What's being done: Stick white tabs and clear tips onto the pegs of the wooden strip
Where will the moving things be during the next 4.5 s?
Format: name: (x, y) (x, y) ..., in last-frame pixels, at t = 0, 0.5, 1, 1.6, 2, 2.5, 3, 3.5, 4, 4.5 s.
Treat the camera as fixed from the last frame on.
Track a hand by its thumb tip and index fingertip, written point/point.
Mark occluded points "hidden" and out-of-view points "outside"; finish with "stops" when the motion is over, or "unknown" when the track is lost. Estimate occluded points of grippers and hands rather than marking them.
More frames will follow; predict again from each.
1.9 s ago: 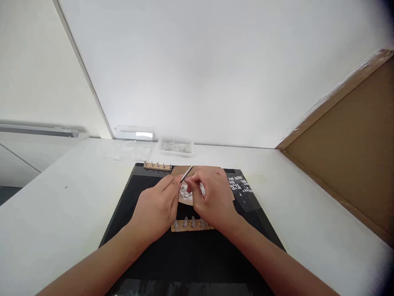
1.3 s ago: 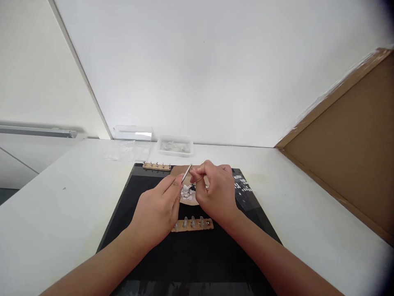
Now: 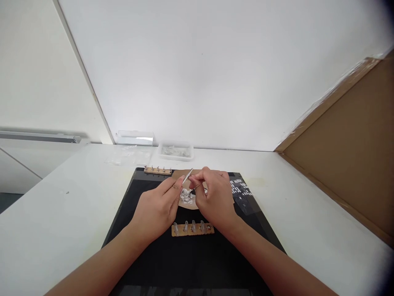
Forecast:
slim black nail file: (187, 177) (188, 178) (189, 181) (189, 179) (189, 179) (189, 180) (189, 181) (188, 182) (166, 186) (166, 189)
left hand: (178, 191)/(187, 179) (179, 192)/(189, 181) (180, 192)/(189, 181) (179, 191)/(187, 179) (179, 190)/(188, 180) (181, 191)/(190, 189) (181, 193)/(191, 191) (179, 192)/(188, 188) (160, 190)/(158, 194) (174, 183)/(168, 197)
right hand: (194, 176)/(195, 186) (194, 179)/(196, 187) (193, 181)/(195, 190) (192, 179)/(193, 188) (190, 183)/(192, 190) (192, 181)/(195, 187) (192, 183)/(194, 190) (192, 182)/(194, 189) (191, 182)/(199, 187) (190, 186)/(198, 192)

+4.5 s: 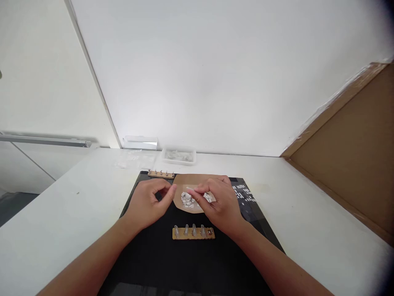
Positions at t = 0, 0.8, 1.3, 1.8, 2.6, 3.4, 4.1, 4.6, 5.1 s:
clear nail tip: (188, 187) (189, 198) (189, 200) (196, 204) (213, 229) stops
left hand: (174, 186)/(169, 200) (184, 196)/(186, 191) (190, 200)/(187, 193) (189, 198)/(186, 200) (183, 204)/(192, 202) (185, 205)/(193, 203) (184, 204)/(192, 200) (185, 206)/(191, 202) (184, 207)/(189, 205)
right hand: (189, 189)/(198, 195) (186, 199)/(200, 206) (185, 203)/(196, 207) (190, 217)/(197, 199) (211, 248)/(213, 224) (206, 241)/(211, 225) (206, 243)/(211, 226) (207, 244)/(211, 225) (208, 245)/(211, 223)

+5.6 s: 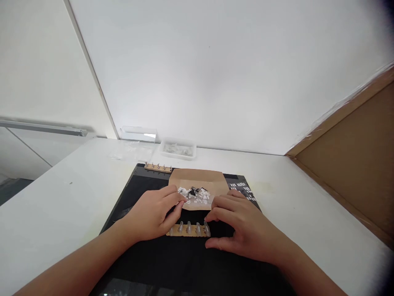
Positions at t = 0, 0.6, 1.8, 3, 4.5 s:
left hand: (181, 204)/(185, 204) (181, 207)/(185, 207) (181, 208)/(186, 208) (182, 207)/(187, 207) (178, 249)/(182, 204)
right hand: (207, 245)/(209, 224) (214, 222)/(216, 221) (224, 213)/(219, 222) (219, 226)/(212, 235) (208, 238)/(205, 219)

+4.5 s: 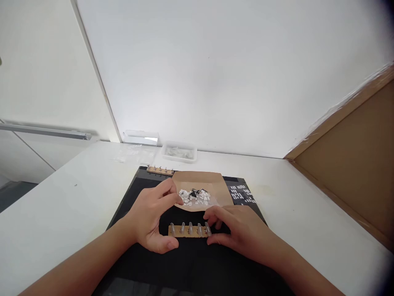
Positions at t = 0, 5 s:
left hand: (180, 246)/(184, 205) (147, 166)/(149, 175)

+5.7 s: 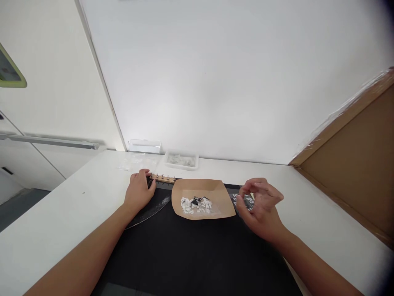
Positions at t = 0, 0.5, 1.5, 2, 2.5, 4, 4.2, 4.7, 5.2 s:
wooden strip with five pegs: (163, 178) (165, 180) (167, 177) (181, 180) (205, 245) (202, 253) stops
left hand: (154, 180)/(151, 173) (157, 182)/(152, 175) (160, 180)/(154, 174) (170, 185)/(164, 172) (193, 246)/(198, 217) (178, 226)/(180, 230) (184, 228)/(182, 230) (179, 256)/(186, 245) (182, 252)/(183, 250)
right hand: (238, 196)/(251, 189) (234, 195)/(243, 193) (235, 194)/(240, 196) (235, 195)/(238, 197) (240, 192)/(253, 188) (235, 207)/(220, 205) (224, 215)/(223, 215) (242, 198)/(224, 187) (240, 199)/(249, 172)

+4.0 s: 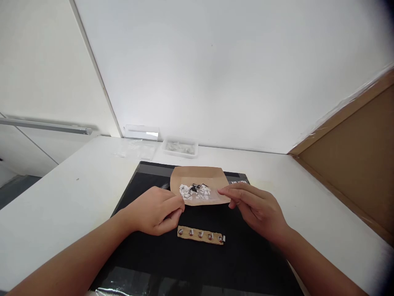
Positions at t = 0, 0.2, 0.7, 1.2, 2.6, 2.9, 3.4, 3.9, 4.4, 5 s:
left hand: (176, 212)/(179, 215) (183, 214)/(181, 215) (177, 239)/(185, 229) (181, 236)/(182, 234) (179, 234)/(184, 235) (179, 234)/(184, 235) (179, 233)/(184, 232) stops
right hand: (235, 193)/(220, 192) (224, 201)/(223, 202) (242, 185)/(225, 174) (241, 186)/(252, 159) (223, 264)/(204, 200) (219, 265)/(200, 202) (223, 253)/(203, 205) (229, 242)/(212, 211) (233, 236)/(215, 213) (232, 235)/(215, 222)

